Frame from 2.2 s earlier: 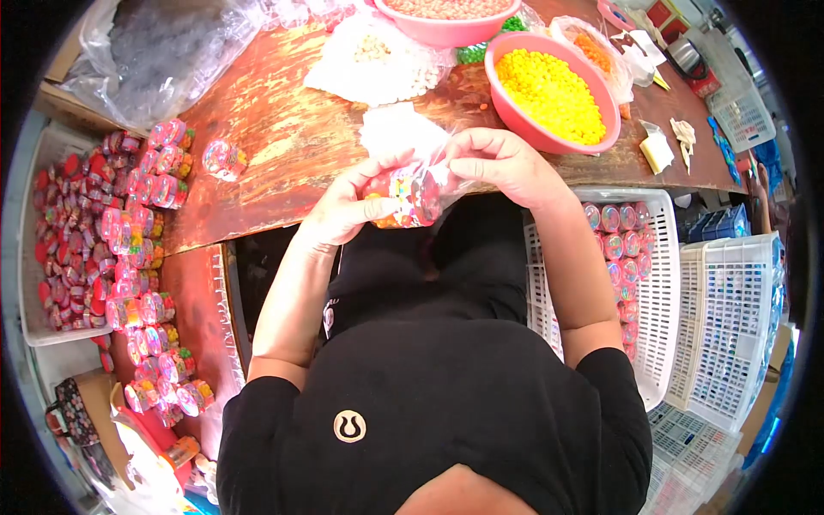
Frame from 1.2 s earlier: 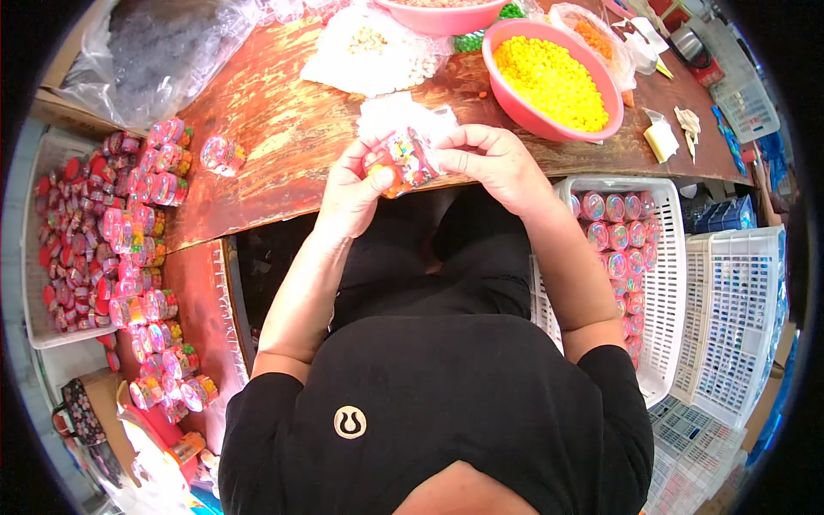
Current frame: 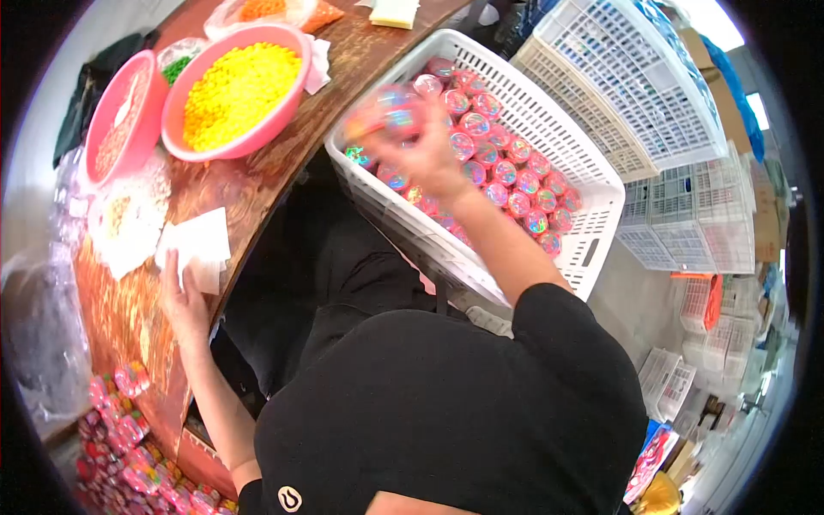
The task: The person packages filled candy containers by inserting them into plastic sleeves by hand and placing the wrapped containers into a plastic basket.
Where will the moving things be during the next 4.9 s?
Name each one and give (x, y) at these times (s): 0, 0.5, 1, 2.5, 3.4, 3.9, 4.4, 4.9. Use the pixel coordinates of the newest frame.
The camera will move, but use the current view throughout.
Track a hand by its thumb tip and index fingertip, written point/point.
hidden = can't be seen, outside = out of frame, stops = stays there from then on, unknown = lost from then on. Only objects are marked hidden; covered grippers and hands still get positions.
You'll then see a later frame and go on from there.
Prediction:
candy container with pink lid: (388, 117) (520, 133) hidden hidden hidden hidden hidden hidden
clear plastic sleeve: (391, 116) (520, 133) hidden hidden hidden hidden hidden hidden
candy container with pink lid: (131, 379) (131, 379) (131, 379) (137, 367) (167, 348) (169, 339) (170, 303) (215, 235)
clear plastic sleeve: hidden hidden hidden (169, 293) (153, 344) (161, 337) (159, 295) (214, 231)
left hand: (186, 271)/(175, 252) (181, 279)/(165, 263) (167, 284)/(149, 266) (132, 386)/(129, 356) (188, 368)/(154, 314) (179, 333)/(161, 305) (155, 308)/(165, 272) (193, 267)/(202, 240)
right hand: (365, 152)/(408, 92) (502, 130)/(543, 136) (379, 111)/(371, 95) (184, 252)/(188, 252) (164, 292)/(166, 297) (188, 309)/(179, 301) (196, 317)/(177, 216) (230, 280)/(225, 173)

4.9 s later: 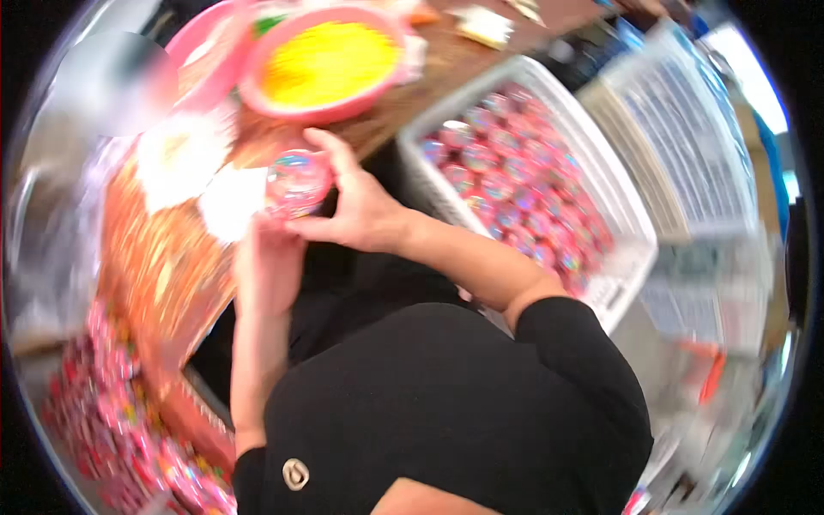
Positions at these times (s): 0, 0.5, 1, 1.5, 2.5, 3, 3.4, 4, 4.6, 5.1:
candy container with pink lid: (297, 183) (573, 186) (586, 164) (586, 164) hidden hidden hidden hidden hidden hidden
clear plastic sleeve: (299, 179) (574, 185) (586, 164) (586, 164) hidden hidden hidden hidden hidden hidden
candy container with pink lid: hidden hidden hidden hidden (112, 441) (118, 422) (114, 417) (121, 358) (154, 298) (158, 309)
clear plastic sleeve: hidden hidden hidden (271, 200) (260, 227) (293, 242) (299, 227) (304, 238) (304, 221) (267, 230)
candy container with pink lid: hidden hidden hidden hidden (99, 439) (101, 417) (103, 404) (113, 311) (161, 246) (161, 246)
left hand: (254, 212)/(269, 189) (225, 223)/(210, 202) (202, 221)/(189, 204) (287, 242)/(256, 201) (141, 317)/(130, 320) (106, 392)/(99, 410) (112, 399)/(110, 399) (123, 314)/(99, 295) (189, 291)/(141, 290) (172, 310)/(172, 271)
right hand: (298, 232)/(318, 130) (549, 186)/(586, 186) (551, 169)/(596, 162) (286, 221)/(284, 210) (269, 234)/(271, 231) (291, 225)/(293, 221) (306, 216)/(308, 214) (314, 231)/(315, 228) (308, 214)/(302, 205) (266, 207)/(262, 209)

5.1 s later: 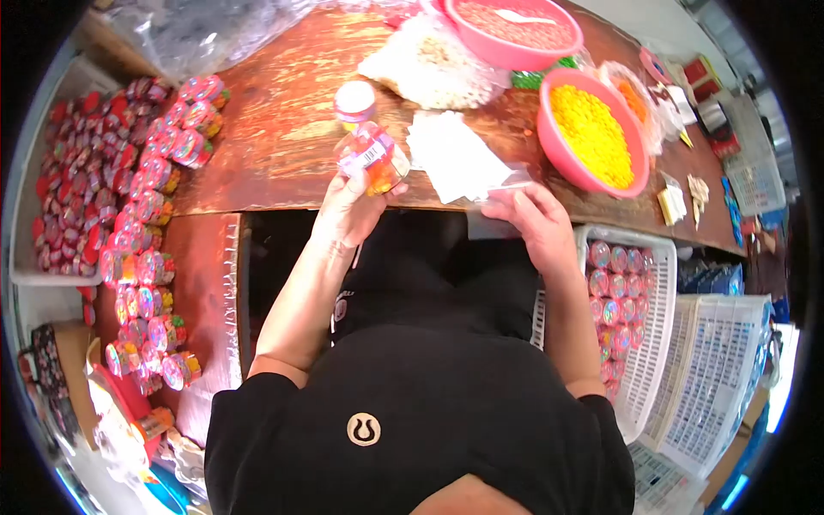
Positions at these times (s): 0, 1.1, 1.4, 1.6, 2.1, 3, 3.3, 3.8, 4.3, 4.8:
candy container with pink lid: (372, 160) (467, 209) (474, 207) (475, 203) (490, 202) (487, 178) (521, 194) (576, 222) (610, 346) hidden
clear plastic sleeve: (497, 206) (504, 201) (496, 204) (485, 200) (496, 198) (488, 173) (520, 176) (550, 209) (611, 346) hidden
left hand: (360, 171)/(377, 140) (452, 236)/(450, 161) (464, 240)/(464, 169) (472, 238)/(467, 170) (487, 226)/(483, 171) (450, 162)/(451, 147) (470, 163)/(483, 153) (514, 190)/(524, 184) (434, 149)/(430, 119) (431, 140)/(430, 111)
right hand: (519, 194)/(507, 189) (513, 199)/(499, 193) (517, 208)/(509, 200) (507, 214)/(501, 205) (521, 204)/(516, 195) (497, 200)/(510, 195) (505, 204)/(536, 167) (531, 237)/(589, 197) (603, 337)/(625, 348) (642, 313)/(653, 312)

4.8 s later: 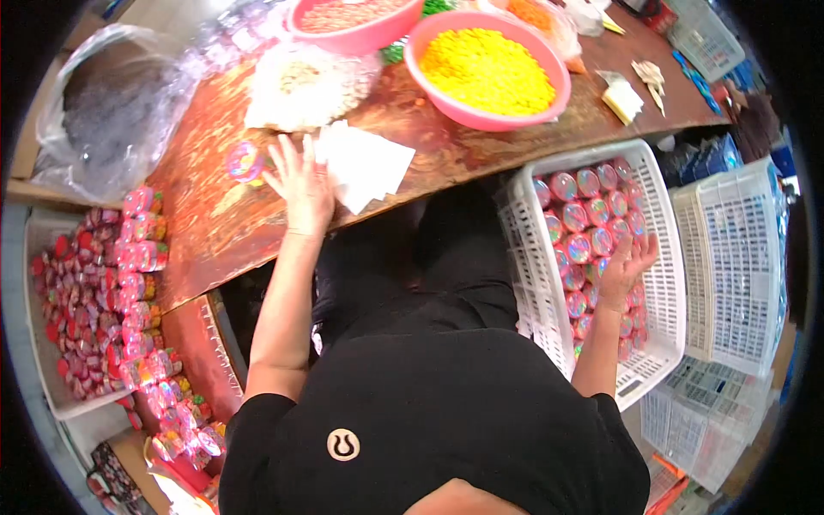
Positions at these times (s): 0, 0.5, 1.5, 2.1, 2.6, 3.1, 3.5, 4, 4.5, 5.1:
candy container with pink lid: (246, 164) (246, 164) (248, 163) (334, 244) (344, 212) (363, 182) (416, 175) (593, 284) hidden hidden
clear plastic sleeve: hidden (345, 135) (357, 160) (357, 177) (349, 197) (360, 180) (421, 173) (594, 283) hidden hidden
left hand: (321, 161)/(307, 135) (314, 165)/(291, 136) (264, 170)/(214, 183) (286, 233)/(322, 196) (288, 203)/(344, 184) (310, 182)/(334, 163) (336, 177)/(351, 159) (294, 189)/(291, 166) (296, 193)/(292, 170) (340, 215)/(340, 201)
right hand: (625, 237)/(640, 230) (344, 148)/(344, 142) (371, 155)/(363, 156) (380, 179)/(368, 179) (378, 211)/(366, 181) (353, 221)/(376, 139) (406, 214)/(448, 132) (576, 292)/(604, 278) (553, 238)/(569, 210) (359, 198)/(357, 201)

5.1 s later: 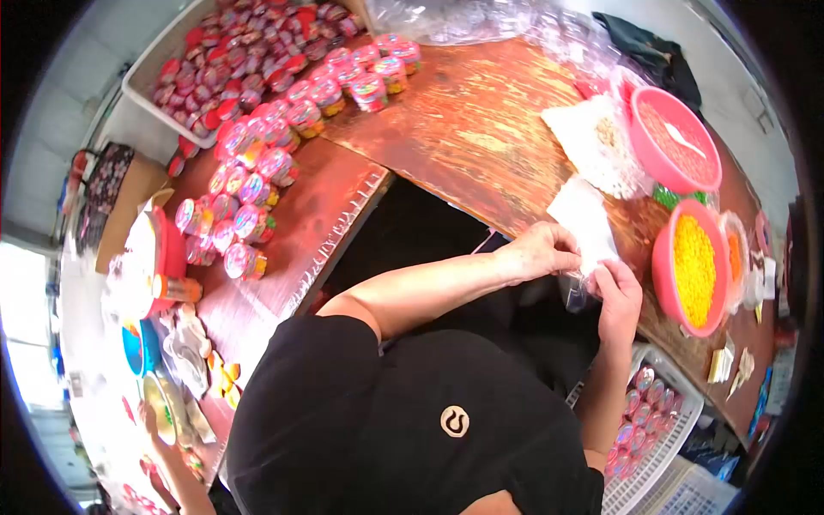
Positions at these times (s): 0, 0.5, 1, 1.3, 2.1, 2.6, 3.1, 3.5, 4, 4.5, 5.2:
candy container with pink lid: (368, 91) (368, 91) (364, 89) (436, 114) (438, 122) (536, 208) (560, 247) (569, 242) (578, 228) (600, 250) (627, 299)
clear plastic sleeve: (582, 276) (584, 254) (615, 295) (603, 280) (584, 266) (593, 248) (579, 255) (581, 248) (590, 234) (608, 248) (635, 305)
left hand: (581, 262)/(584, 252) (575, 247)/(563, 249) (387, 97)/(372, 79) (457, 125)/(438, 103) (448, 137)/(422, 99) (527, 195)/(546, 181) (555, 270)/(571, 224) (572, 249)/(576, 217) (578, 227)/(578, 201) (582, 217)/(597, 223) (618, 270)/(627, 272)
right hand: (599, 267)/(594, 265) (600, 265)/(599, 263) (631, 293)/(631, 290) (617, 264)/(610, 266) (602, 262)/(593, 252) (613, 247)/(605, 238) (594, 268)/(587, 259) (604, 261)/(601, 254) (586, 258)/(624, 241) (570, 264)/(641, 248) (614, 321)/(677, 302)

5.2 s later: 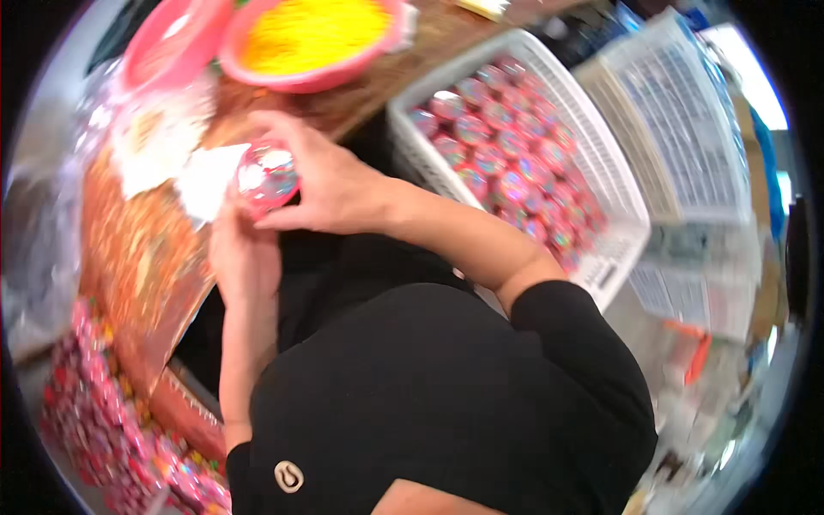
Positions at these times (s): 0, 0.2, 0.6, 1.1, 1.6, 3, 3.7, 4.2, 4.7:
candy container with pink lid: (268, 176) (432, 134) (508, 192) hidden hidden hidden hidden hidden hidden
clear plastic sleeve: (269, 173) (436, 132) (508, 192) hidden hidden hidden hidden hidden hidden
candy container with pink lid: hidden hidden hidden hidden hidden (123, 302) (138, 295) (201, 273) (189, 255)
clear plastic sleeve: hidden hidden hidden hidden (209, 167) (244, 134) (202, 191) (208, 238) (194, 231)
left hand: (225, 195)/(241, 168) (225, 210)/(221, 184) (194, 217)/(182, 196) (188, 215)/(170, 198) (203, 219)/(181, 202) (90, 273)/(76, 269) (129, 319)/(124, 287) (187, 302)/(183, 235) (196, 270)/(174, 228)
right hand: (269, 226)/(266, 110) (424, 167)/(448, 97) (497, 229)/(502, 187) (382, 170)/(370, 135) (197, 176)/(200, 166) (246, 117)/(245, 116) (201, 178)/(199, 185) (204, 220)/(203, 225) (208, 213)/(205, 213)

